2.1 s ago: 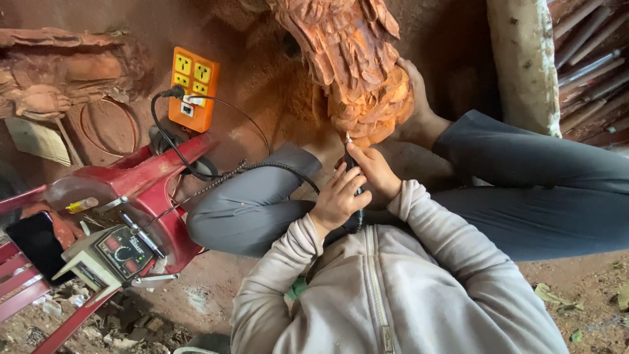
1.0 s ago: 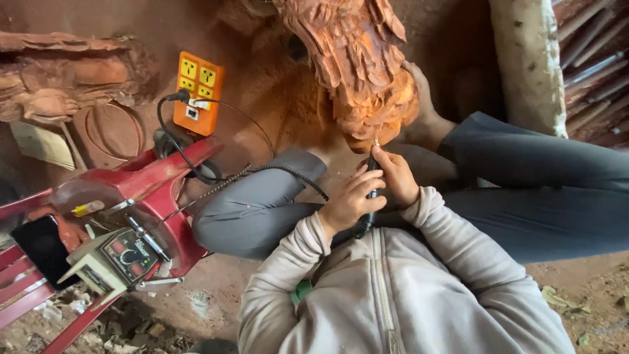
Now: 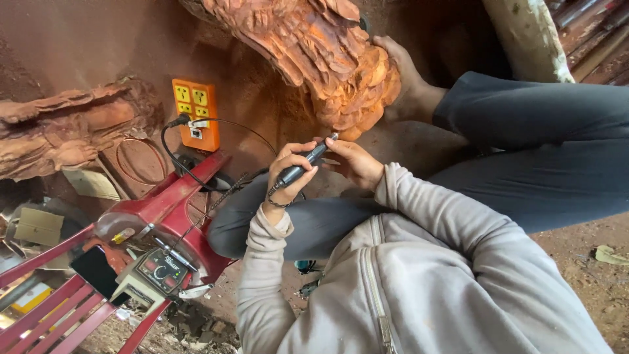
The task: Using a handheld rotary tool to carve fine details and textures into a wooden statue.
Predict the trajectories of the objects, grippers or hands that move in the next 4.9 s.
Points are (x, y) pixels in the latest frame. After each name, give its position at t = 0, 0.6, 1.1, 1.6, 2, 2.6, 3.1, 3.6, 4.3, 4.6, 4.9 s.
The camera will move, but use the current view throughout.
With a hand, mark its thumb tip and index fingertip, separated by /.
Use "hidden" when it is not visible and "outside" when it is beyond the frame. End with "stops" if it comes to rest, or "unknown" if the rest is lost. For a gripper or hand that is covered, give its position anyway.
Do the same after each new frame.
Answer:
black handheld rotary tool: (302, 164) (311, 163) (319, 175) (318, 172) (306, 178) (298, 159) (298, 159) (311, 181) (360, 188) (371, 180) (370, 180)
left hand: (318, 170)/(312, 171) (327, 169)/(319, 171) (333, 177)/(330, 180) (333, 174)/(330, 176) (319, 183)/(314, 186) (310, 164)/(300, 167) (309, 163)/(299, 167) (324, 181)/(317, 186) (371, 196)/(376, 196) (395, 190)/(385, 187) (398, 192)/(391, 186)
right hand: (326, 137)/(318, 149) (339, 136)/(327, 146) (337, 139)/(329, 150) (337, 135)/(328, 147) (326, 149)/(321, 159) (324, 135)/(319, 146) (322, 134)/(317, 145) (325, 146)/(323, 159) (334, 157)/(353, 171) (337, 152)/(356, 165) (332, 152)/(351, 167)

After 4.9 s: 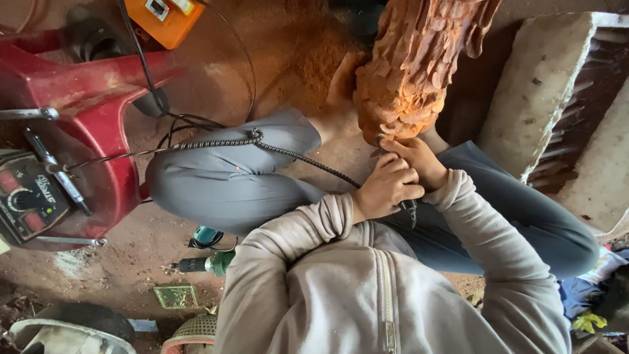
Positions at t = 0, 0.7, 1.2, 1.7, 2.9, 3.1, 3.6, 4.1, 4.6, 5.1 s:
black handheld rotary tool: (397, 180) (403, 181) (392, 165) (378, 161) (412, 170) (417, 171) (421, 170) (415, 178) (400, 168) (402, 160)
orange carved wooden statue: (415, 59) (415, 59) (415, 59) (415, 59) (415, 59) (415, 59) (415, 59) (415, 59) (415, 59) (424, 4)
left hand: (406, 199)/(417, 193) (420, 202)/(423, 200) (402, 188)/(414, 184) (393, 170)/(399, 178) (433, 185)/(432, 186) (438, 186)/(434, 186) (445, 185)/(439, 184) (435, 190)/(429, 190) (399, 149)/(411, 125) (398, 124)/(380, 74)
right hand: (375, 136)/(388, 159) (402, 140)/(391, 151) (392, 132)/(382, 146) (395, 131)/(382, 143) (409, 134)/(399, 152) (413, 132)/(404, 152) (415, 130)/(403, 148) (410, 135)/(400, 154) (411, 129)/(398, 148) (414, 121)/(401, 141)

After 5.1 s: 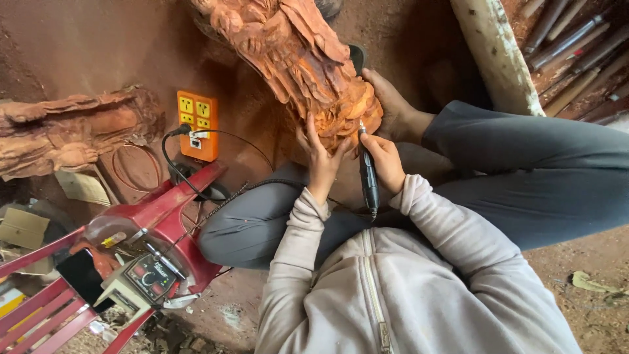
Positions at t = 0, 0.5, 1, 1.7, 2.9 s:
black handheld rotary tool: (368, 171) (359, 177) (334, 177) (321, 166) (321, 158)
orange carved wooden statue: (298, 59) (308, 67) stops
left hand: (352, 141)/(310, 115) (347, 183)/(337, 161) (332, 173)/(321, 152) (323, 159)/(318, 136) (323, 153)/(309, 127)
right hand: (362, 134)/(360, 155) (346, 146)/(348, 160) (324, 147)/(336, 162) (319, 134)/(325, 155) (314, 124)/(318, 141)

